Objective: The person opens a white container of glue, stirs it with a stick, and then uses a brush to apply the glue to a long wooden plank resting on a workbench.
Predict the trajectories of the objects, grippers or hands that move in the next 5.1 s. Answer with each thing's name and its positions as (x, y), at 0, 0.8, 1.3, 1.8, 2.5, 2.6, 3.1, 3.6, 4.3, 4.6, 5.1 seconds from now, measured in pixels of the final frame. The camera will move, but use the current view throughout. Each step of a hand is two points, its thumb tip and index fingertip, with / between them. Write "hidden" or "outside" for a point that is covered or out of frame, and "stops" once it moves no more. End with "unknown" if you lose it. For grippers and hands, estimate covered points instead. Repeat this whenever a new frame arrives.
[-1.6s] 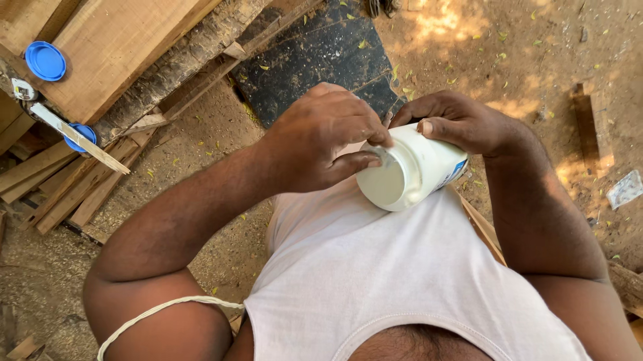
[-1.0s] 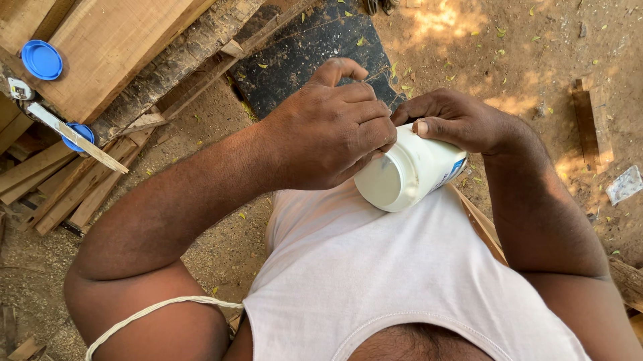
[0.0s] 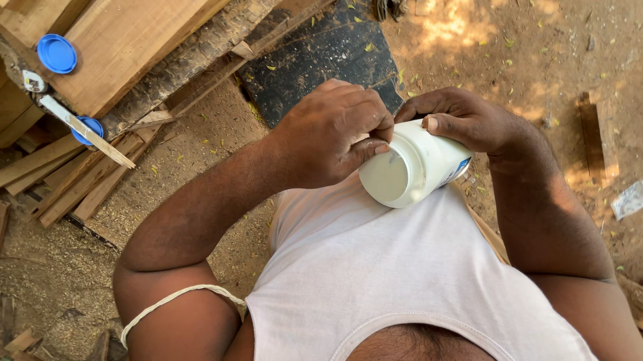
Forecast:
white plastic glue jar: (418, 162) (484, 133) (600, 128) outside (632, 101) (626, 101) (634, 100) (626, 106) (631, 109) outside outside
thin white jar seal: (384, 175) (466, 149) (636, 136) (596, 101) (588, 89) outside outside outside (591, 97) outside outside
left hand: (385, 150)/(378, 137) (467, 128)/(470, 114) (615, 114)/(642, 97) outside outside outside outside outside outside outside outside
right hand: (430, 127)/(395, 131) (498, 94)/(454, 99) (611, 81)/(551, 98) outside/(614, 76) outside/(603, 76) outside/(603, 74) outside/(611, 75) outside/(611, 78) outside/(611, 88) outside/(642, 56) outside

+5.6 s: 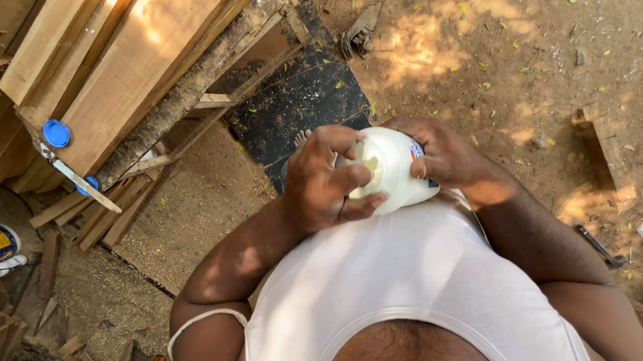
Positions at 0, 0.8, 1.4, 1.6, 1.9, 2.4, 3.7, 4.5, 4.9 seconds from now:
white plastic glue jar: (392, 170) (350, 135) (353, 128) (359, 128) (358, 127) (358, 133) (364, 146) (383, 150) (408, 151)
thin white jar seal: (363, 166) (310, 120) (280, 103) (289, 105) (309, 120) (324, 117) (327, 126) (328, 105) (280, 94)
left hand: (390, 201)/(363, 173) (299, 145)/(290, 135) (250, 91)/(253, 87) (273, 109)/(282, 102) (298, 127)/(294, 126) (320, 96)/(294, 89) (336, 128)/(332, 100) (304, 95)/(297, 100) (251, 103)/(241, 99)
right hand: (420, 170)/(376, 144) (353, 193)/(361, 93) (352, 185)/(368, 91) (362, 181)/(378, 90) (366, 183)/(375, 89) (368, 187)/(374, 95) (355, 197)/(371, 108) (375, 203)/(410, 119) (396, 193)/(435, 109)

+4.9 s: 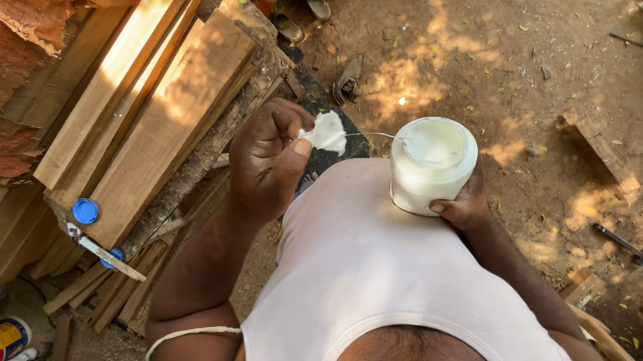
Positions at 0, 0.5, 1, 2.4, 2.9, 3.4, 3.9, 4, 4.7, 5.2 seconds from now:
white plastic glue jar: (430, 167) (424, 169) (427, 163) (440, 186) (346, 153) (149, 208) (108, 172) (106, 167) stops
thin white jar seal: (328, 133) (409, 173) (389, 107) hidden hidden hidden hidden hidden hidden hidden
flat glue-coated spreader stick: (111, 260) (111, 260) (111, 260) (111, 260) (111, 260) (111, 260) (111, 260) (111, 260) (107, 251) (4, 193)
left hand: (304, 144)/(297, 142) (401, 195)/(387, 189) (366, 117)/(351, 118) (400, 59)/(414, 29) (271, 176)/(270, 157) (159, 239)/(104, 208) (126, 228)/(112, 233) (137, 241)/(122, 248) (145, 268)/(144, 270) (90, 232)/(93, 222)
right hand: (429, 205)/(445, 128) (425, 212)/(444, 133) (429, 204)/(438, 128) (456, 225)/(444, 168) (356, 190)/(354, 118) (181, 226)/(147, 193) (121, 189)/(100, 159) (117, 182)/(95, 153) (169, 214)/(170, 202) (50, 224)/(58, 219)

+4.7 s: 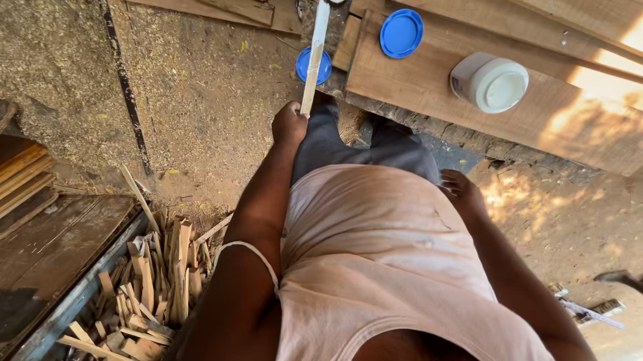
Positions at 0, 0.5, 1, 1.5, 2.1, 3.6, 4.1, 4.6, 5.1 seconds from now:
flat glue-coated spreader stick: (315, 58) (512, 52) (566, 259) (507, 283) (561, 236) (525, 138) (467, 156) (615, 201) outside
long narrow wooden plank: (608, 22) (608, 22) (608, 22) (603, 27) (605, 49) (590, 81) stops
left hand: (309, 114)/(302, 108) (418, 135)/(424, 124) (586, 48)/(622, 5) (608, 60)/outside (599, 85)/(631, 61) (264, 139)/(251, 135) (288, 36)/(276, 17) (322, 82)/(309, 63) (376, 126)/(363, 106)
right hand: (436, 182)/(441, 165) (444, 115)/(439, 102) (507, 260)/(502, 258) (467, 286)/(459, 284) (515, 250)/(508, 246) (534, 175)/(531, 166) (459, 190)/(453, 178) (549, 216)/(554, 205) (596, 222)/(608, 217)

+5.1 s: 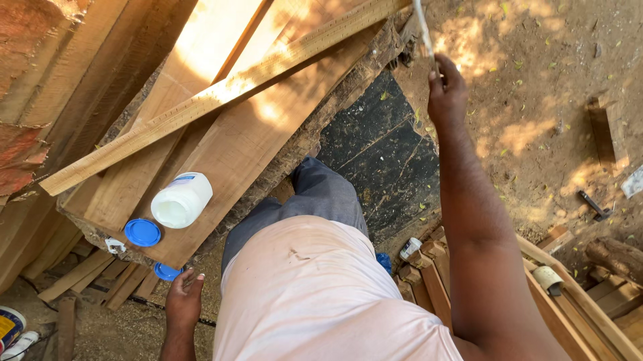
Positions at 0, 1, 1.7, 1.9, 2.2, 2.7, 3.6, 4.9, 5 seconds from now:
flat glue-coated spreader stick: (425, 32) (440, 17) (341, 59) (401, 11) (278, 104) (202, 225) (251, 216) (280, 98) (288, 97)
left hand: (202, 276)/(191, 271) (205, 265)/(193, 261) (210, 267)/(199, 261) (202, 269)/(192, 262) (199, 278)/(189, 272) (188, 310)/(184, 305) (173, 318)/(168, 313) (165, 327)/(157, 321) (165, 327)/(157, 321)
right hand: (429, 74)/(432, 57) (441, 72)/(447, 54) (381, 84)/(372, 66) (399, 65)/(403, 44) (316, 140)/(309, 120) (234, 230)/(238, 215) (276, 229)/(274, 224) (314, 133)/(309, 116) (320, 132)/(315, 117)

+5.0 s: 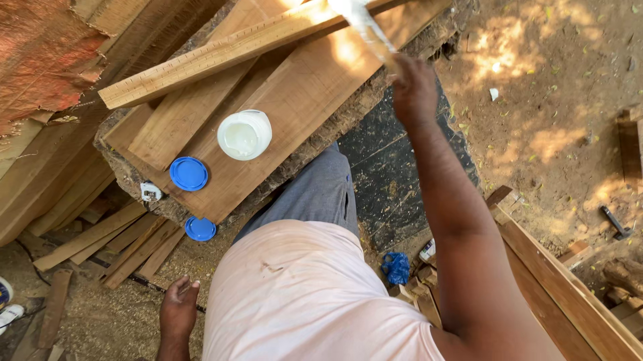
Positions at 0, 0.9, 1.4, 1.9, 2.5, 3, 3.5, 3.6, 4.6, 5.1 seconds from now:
white plastic glue jar: (244, 134) (244, 134) (243, 133) (238, 154) (232, 169) stops
flat glue-coated spreader stick: (372, 33) outside outside (302, 46) (256, 93) (231, 175) (307, 178) (304, 180) (287, 52) (272, 70)
left hand: (197, 283)/(186, 278) (215, 223)/(199, 211) (220, 134)/(256, 125) (222, 146)/(244, 139) (221, 201)/(240, 197) (208, 230)/(215, 223) (198, 238)/(204, 232) (198, 235)/(203, 230) (195, 295)/(191, 295) (206, 288)/(201, 286)
right hand: (398, 77)/(398, 57) (464, 24)/(466, 3) (398, 35)/(395, 18) (344, 87)/(337, 72) (309, 128)/(302, 110) (256, 178)/(265, 170) (337, 186)/(335, 184) (333, 192)/(330, 191) (322, 88)/(313, 66) (318, 102)/(306, 83)

